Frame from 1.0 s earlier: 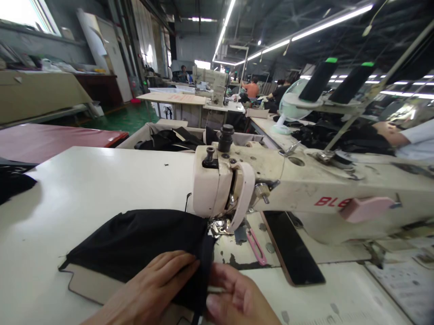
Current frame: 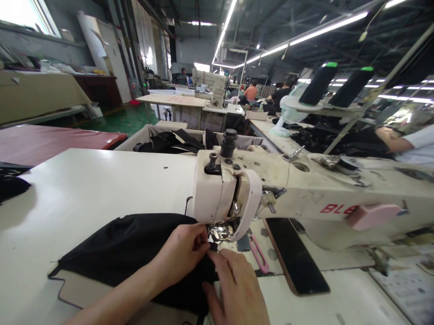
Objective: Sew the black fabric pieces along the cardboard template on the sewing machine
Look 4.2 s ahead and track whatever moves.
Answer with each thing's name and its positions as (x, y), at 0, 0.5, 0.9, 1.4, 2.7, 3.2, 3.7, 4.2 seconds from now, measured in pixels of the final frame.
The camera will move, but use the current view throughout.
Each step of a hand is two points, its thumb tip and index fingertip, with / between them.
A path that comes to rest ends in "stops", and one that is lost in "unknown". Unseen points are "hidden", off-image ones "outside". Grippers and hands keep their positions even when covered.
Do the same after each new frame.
black fabric piece with beige panel: (136, 253) (131, 258) (134, 256) (135, 255) (136, 244) (137, 245) (136, 245) (137, 241)
left hand: (205, 246)/(205, 249) (202, 238)/(205, 242) (202, 236)/(205, 238) (208, 281)/(214, 257) (204, 250)/(212, 256) (209, 248)/(213, 256) unknown
right hand: (216, 280)/(209, 253) (222, 274)/(205, 251) (220, 269)/(205, 246) (223, 270)/(209, 255) (227, 288)/(210, 257) (227, 289)/(208, 255) (232, 284)/(213, 253) (233, 280)/(213, 249)

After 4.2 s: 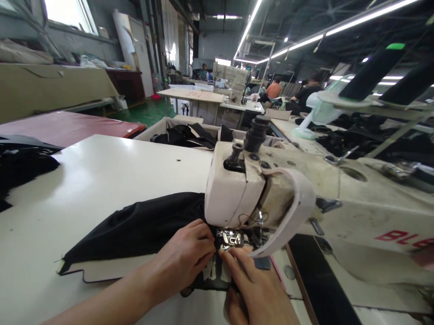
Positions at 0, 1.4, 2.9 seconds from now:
black fabric piece with beige panel: (144, 231) (148, 216) (143, 302)
left hand: (217, 249)/(219, 258) (212, 228)/(215, 234) outside/(181, 298)
right hand: (239, 291)/(220, 253) (234, 289)/(221, 251) outside/(197, 304)

